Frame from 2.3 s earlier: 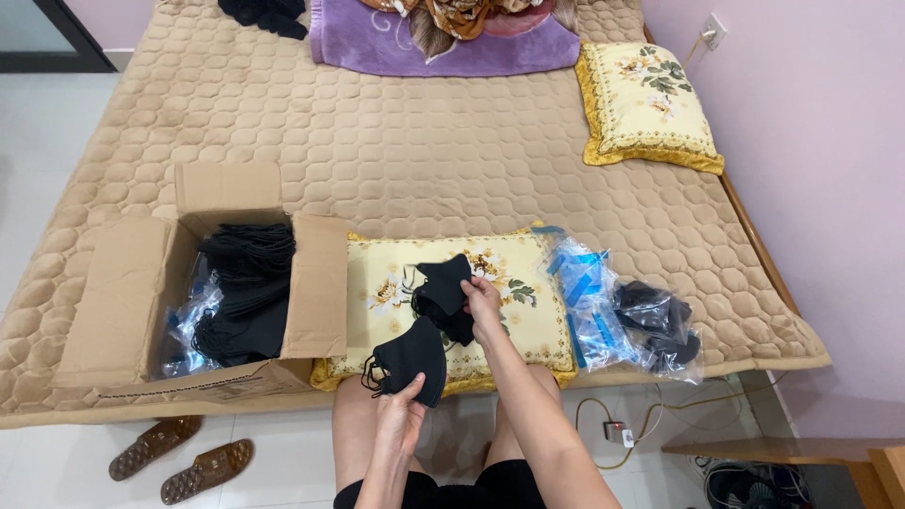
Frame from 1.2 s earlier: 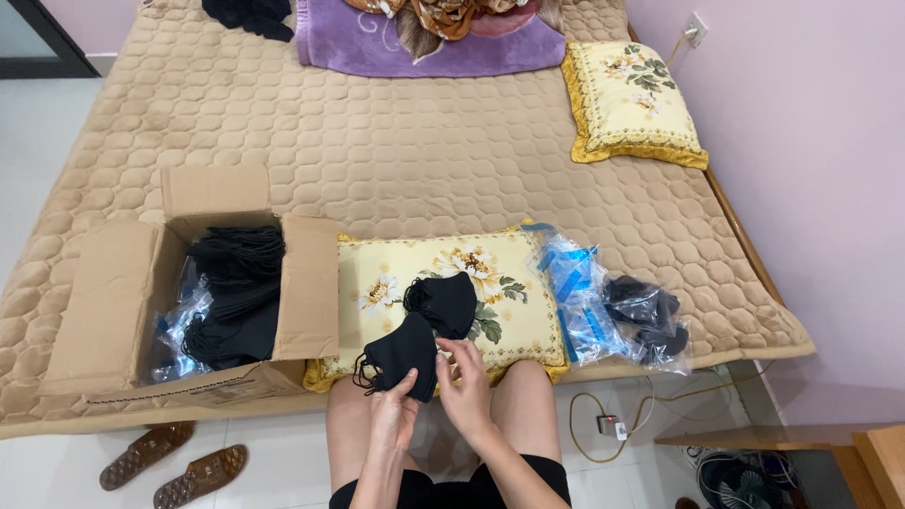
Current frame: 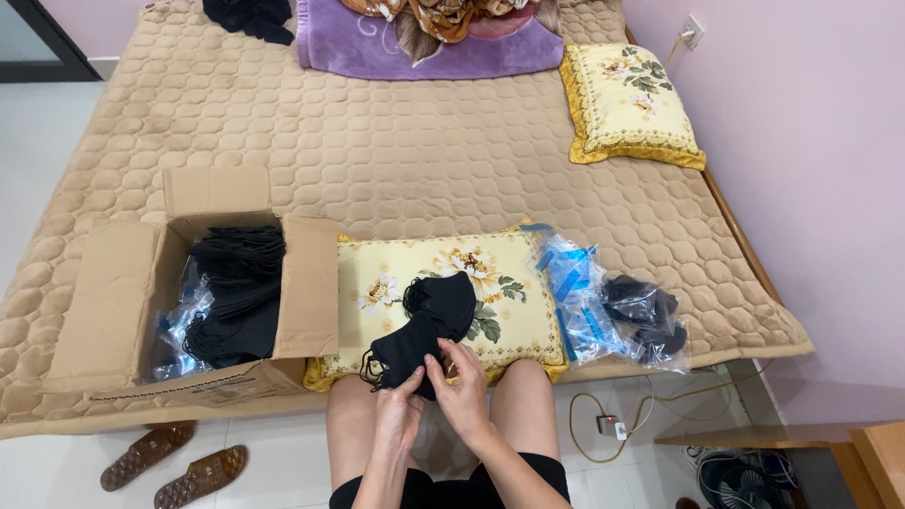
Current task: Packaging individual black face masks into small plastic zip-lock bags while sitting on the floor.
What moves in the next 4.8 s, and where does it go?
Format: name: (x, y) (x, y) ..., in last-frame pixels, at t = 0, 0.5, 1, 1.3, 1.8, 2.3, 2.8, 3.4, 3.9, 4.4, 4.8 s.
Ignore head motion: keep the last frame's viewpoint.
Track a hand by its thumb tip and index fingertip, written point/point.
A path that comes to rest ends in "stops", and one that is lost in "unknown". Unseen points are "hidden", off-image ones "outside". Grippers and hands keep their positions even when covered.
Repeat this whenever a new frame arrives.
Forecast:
black face mask: (410, 346) (418, 326) (439, 249) (440, 281) (444, 291) (443, 288) (444, 290) (447, 297) stops
left hand: (419, 374)/(422, 364) (420, 374)/(416, 360) (412, 369)/(407, 354) (412, 367)/(402, 352) (412, 367)/(405, 354) (412, 367)/(404, 354) (412, 366)/(404, 356) (415, 365)/(407, 356) (420, 376)/(416, 361) (422, 375)/(417, 370) (427, 370)/(425, 358)
right hand: (429, 361)/(437, 344) (445, 331)/(446, 320) (463, 254)/(460, 251) (457, 279)/(458, 279) (461, 290)/(461, 296) (459, 288)/(464, 288) (460, 291)/(475, 283) (447, 303)/(441, 298) (437, 363)/(439, 334) (431, 377)/(439, 342) (441, 365)/(442, 351)

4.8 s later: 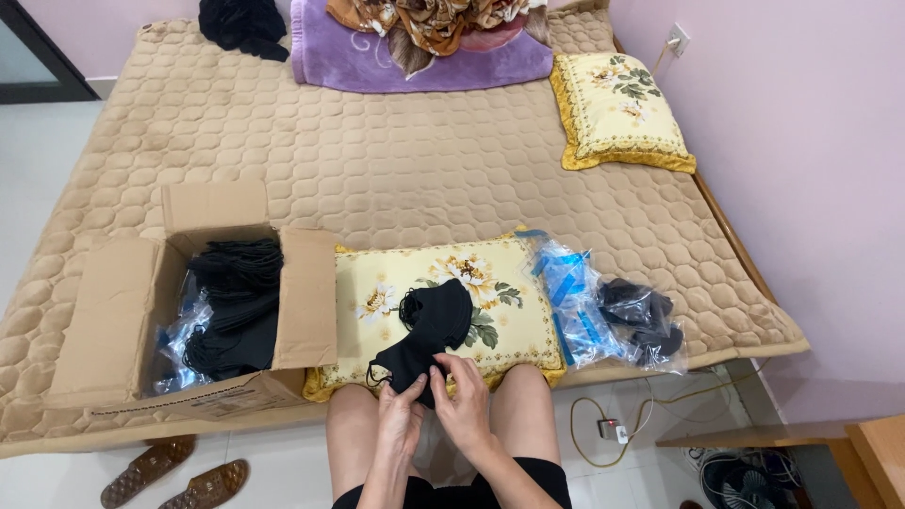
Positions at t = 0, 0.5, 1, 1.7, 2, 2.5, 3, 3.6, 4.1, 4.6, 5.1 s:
black face mask: (409, 358) (421, 347) (428, 262) (420, 290) (430, 295) (438, 302) stops
left hand: (422, 380)/(420, 368) (428, 381)/(420, 361) (414, 382)/(404, 365) (406, 379)/(396, 366) (407, 379)/(397, 367) (409, 378)/(400, 364) (408, 375)/(397, 361) (411, 376)/(398, 371) (409, 375)/(394, 382) (412, 379)/(397, 374) (413, 380)/(401, 374)
right hand: (435, 374)/(436, 359) (451, 337)/(453, 329) (455, 261)/(452, 255) (438, 286)/(436, 284) (451, 291)/(451, 288) (459, 303)/(464, 300) (440, 333)/(427, 337) (434, 358)/(429, 358) (435, 354)/(438, 343) (431, 359)/(432, 336) (428, 356)/(437, 352)

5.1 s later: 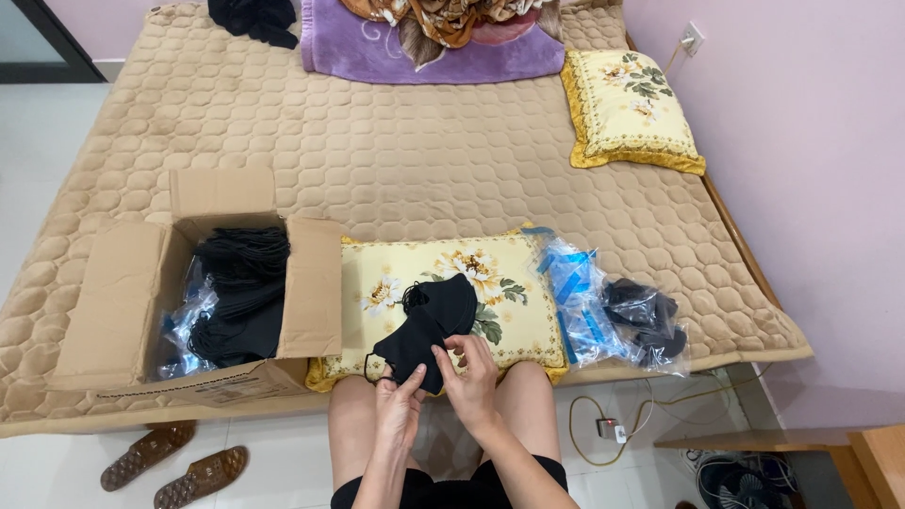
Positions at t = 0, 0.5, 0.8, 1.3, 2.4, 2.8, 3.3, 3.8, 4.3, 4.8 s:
black face mask: (413, 348) (413, 350) (414, 346) (427, 266) (446, 296) (446, 299) (451, 292) (451, 292) hidden hidden
black face mask: hidden hidden hidden (419, 351) (410, 347) (413, 348) (413, 343) (417, 336) (427, 262) (448, 295)
left hand: (420, 372)/(408, 366) (421, 372)/(406, 371) (427, 374)/(418, 363) (422, 374)/(415, 358) (415, 372)/(406, 356) (418, 372)/(409, 355) (419, 368)/(410, 350) (419, 370)/(403, 353) (423, 373)/(413, 349) (423, 369)/(414, 348)
right hand: (437, 349)/(446, 345) (441, 347)/(439, 334) (440, 345)/(440, 337) (453, 268)/(458, 256) (470, 295)/(472, 294) (468, 301)/(476, 301) (441, 338)/(436, 342) (439, 338)/(439, 330) (449, 266)/(450, 263) (467, 294)/(468, 296)

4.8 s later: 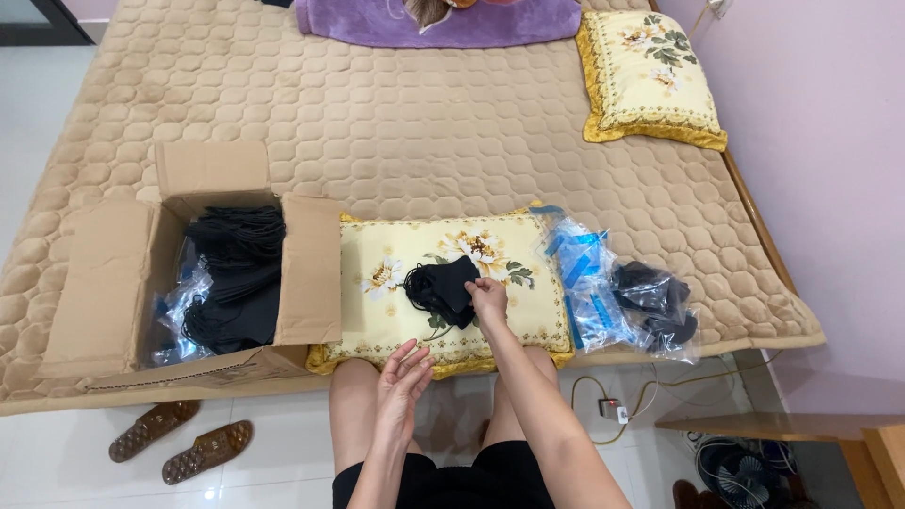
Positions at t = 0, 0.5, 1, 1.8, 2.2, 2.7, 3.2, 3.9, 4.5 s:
pile of black face masks: (443, 296) (443, 286) (440, 284) (452, 293) (456, 288) (458, 294) (457, 295) (459, 296) (463, 318)
left hand: (423, 365)/(414, 342) (427, 333)/(406, 320) (431, 296)/(406, 302) (444, 317)/(434, 277) (446, 312)/(446, 284) (437, 316)/(445, 266) (448, 322)/(454, 275) (451, 311)/(454, 276) (459, 335)/(450, 314)
right hand: (469, 284)/(470, 286) (461, 286)/(485, 278) (447, 295)/(465, 288) (452, 310)/(461, 286) (458, 309)/(463, 287) (457, 314)/(455, 294) (458, 318)/(457, 274) (457, 309)/(462, 280) (475, 319)/(477, 307)

